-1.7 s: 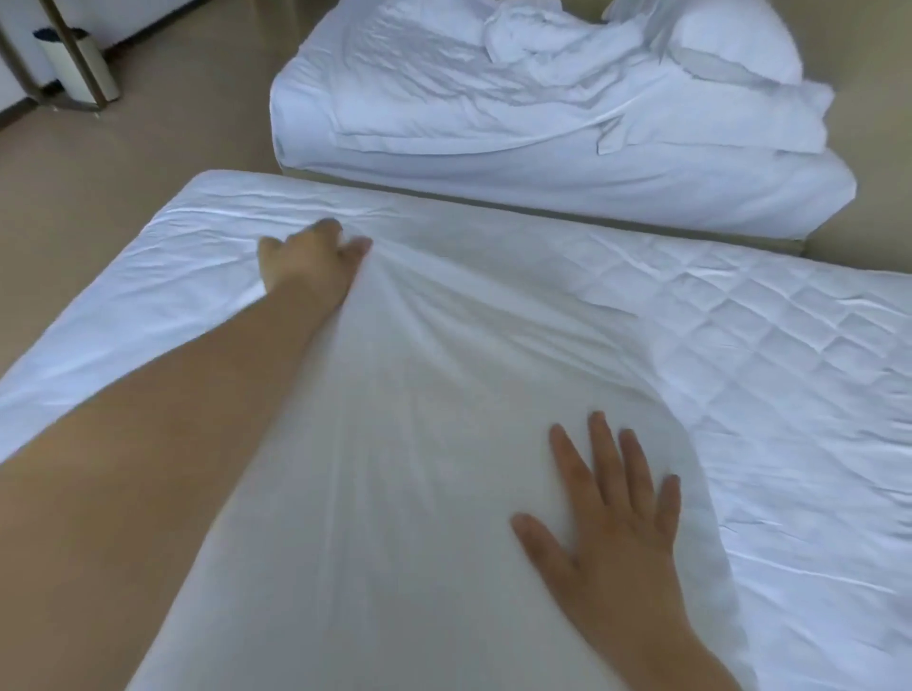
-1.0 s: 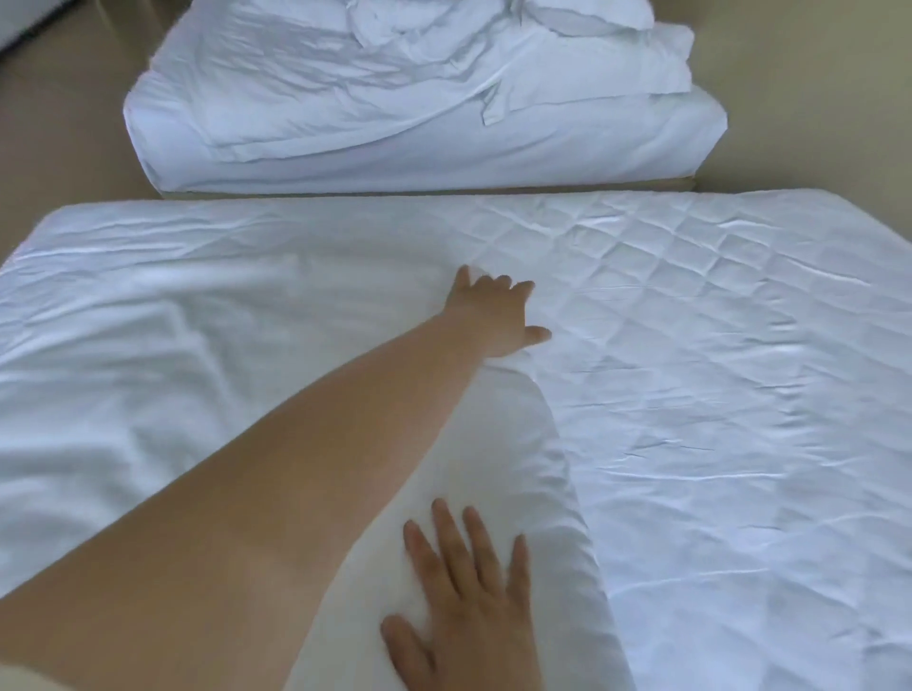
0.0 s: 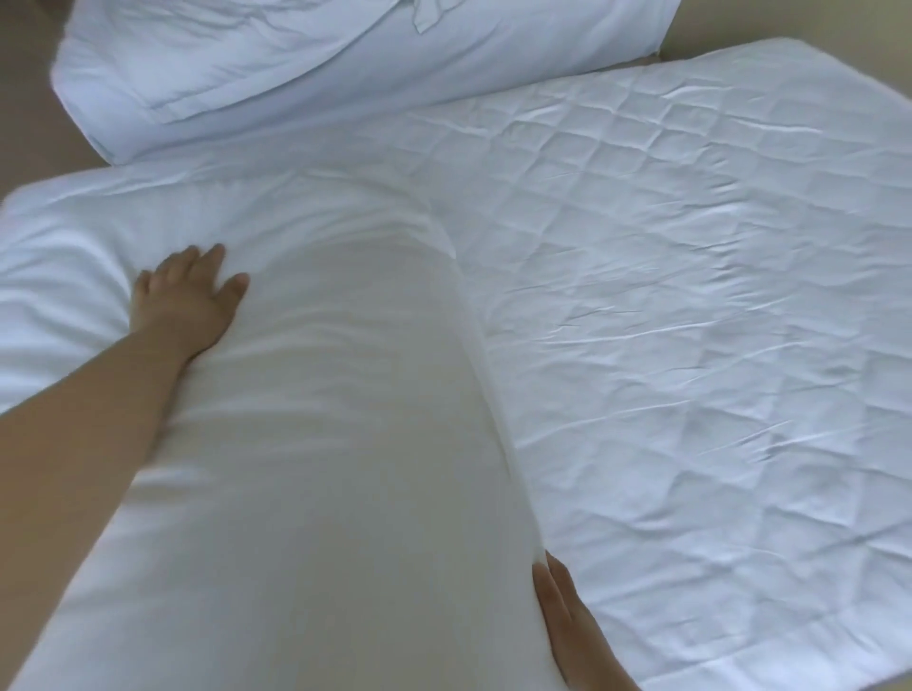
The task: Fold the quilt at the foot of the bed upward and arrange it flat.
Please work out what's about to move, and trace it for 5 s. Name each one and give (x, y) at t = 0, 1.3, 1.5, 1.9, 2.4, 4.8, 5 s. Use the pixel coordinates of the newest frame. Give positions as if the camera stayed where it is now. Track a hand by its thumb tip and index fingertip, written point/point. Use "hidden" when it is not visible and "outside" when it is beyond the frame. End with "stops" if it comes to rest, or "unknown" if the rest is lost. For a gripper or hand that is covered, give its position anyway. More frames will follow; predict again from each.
folded white quilt: (285, 456) (119, 580) outside (125, 517) (139, 418) outside outside
left hand: (242, 273)/(213, 242) outside outside (30, 454)/outside (78, 461)/(52, 463) outside outside
right hand: (523, 553)/(521, 527) outside (104, 555)/(170, 426) (358, 385)/(419, 316) (372, 367)/(451, 364) outside outside

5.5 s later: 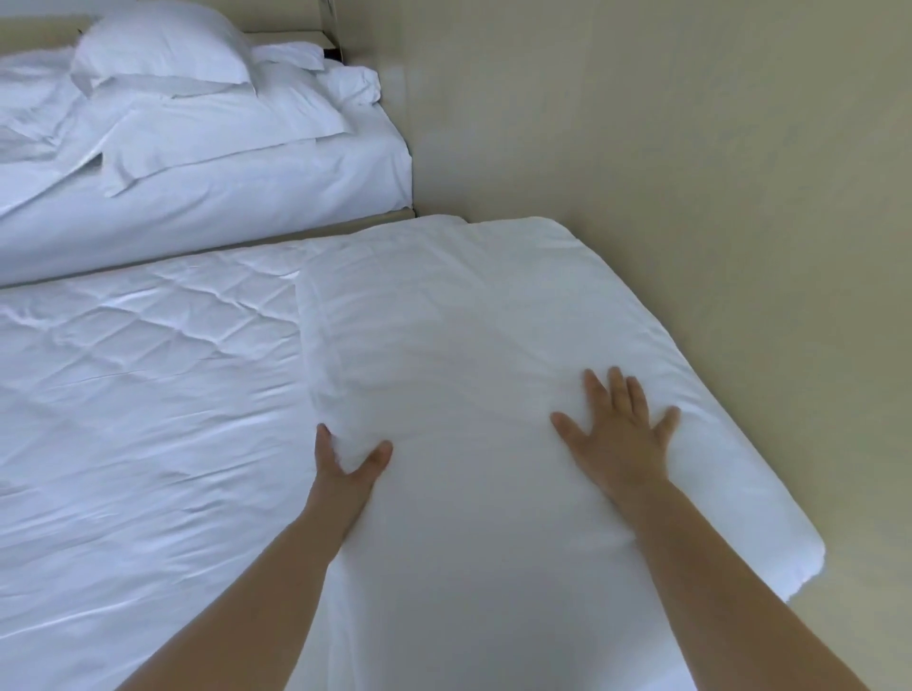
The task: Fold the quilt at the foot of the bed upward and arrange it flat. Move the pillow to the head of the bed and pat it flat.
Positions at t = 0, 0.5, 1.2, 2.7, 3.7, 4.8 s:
folded white quilt: (513, 456) (504, 438) (480, 437) (369, 424) stops
left hand: (400, 436)/(338, 413) (333, 398)/(294, 360) (468, 449)/(457, 384) unknown
right hand: (558, 407)/(591, 362) (523, 427)/(562, 384) (738, 495)/(781, 482) unknown

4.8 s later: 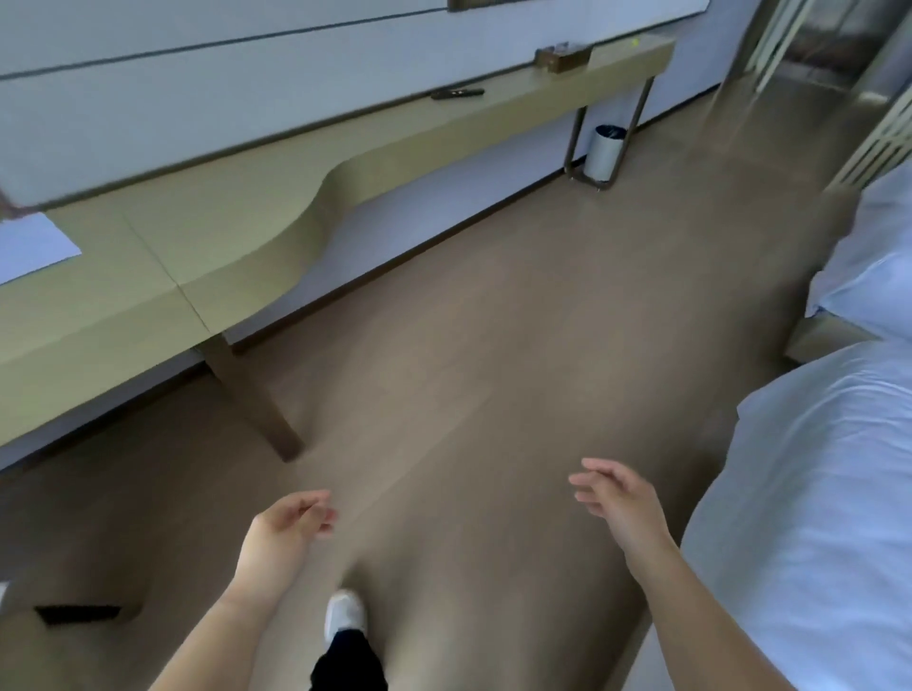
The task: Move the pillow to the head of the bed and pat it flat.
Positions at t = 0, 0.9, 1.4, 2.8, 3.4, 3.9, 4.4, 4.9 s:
left hand: (323, 502)/(337, 498) (609, 228)/(615, 232) (732, 175)/(738, 180) outside outside outside outside outside
right hand: (588, 476)/(574, 462) (743, 285)/(741, 273) (850, 219)/(849, 209) outside outside outside outside outside

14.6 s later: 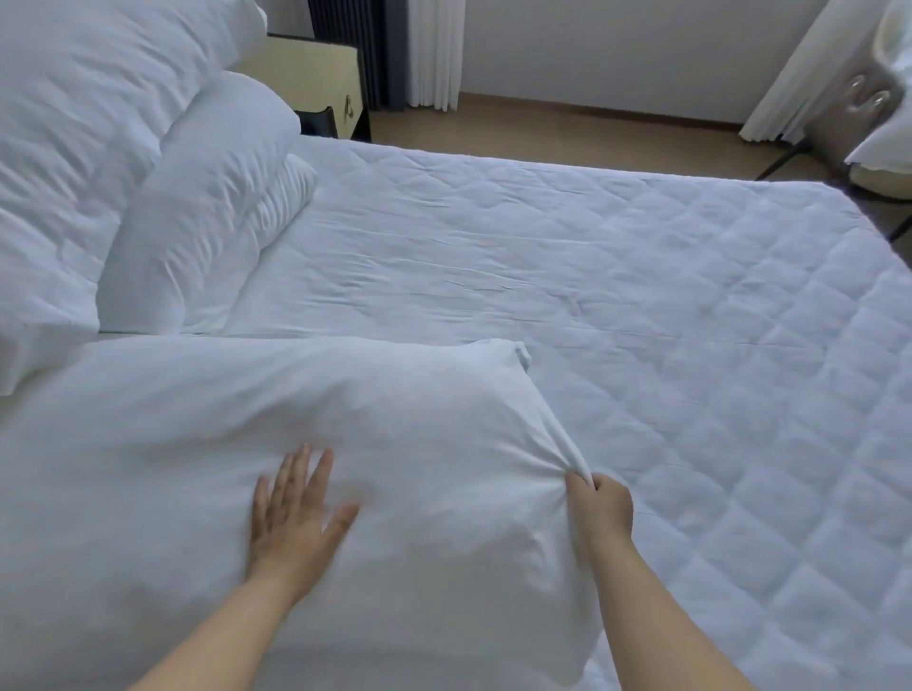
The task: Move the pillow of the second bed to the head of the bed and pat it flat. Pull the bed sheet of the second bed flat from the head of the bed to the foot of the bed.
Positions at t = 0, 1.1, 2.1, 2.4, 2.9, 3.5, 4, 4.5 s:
left hand: (358, 488)/(340, 483) outside unknown
right hand: (568, 479)/(586, 497) (374, 473)/(372, 439) unknown

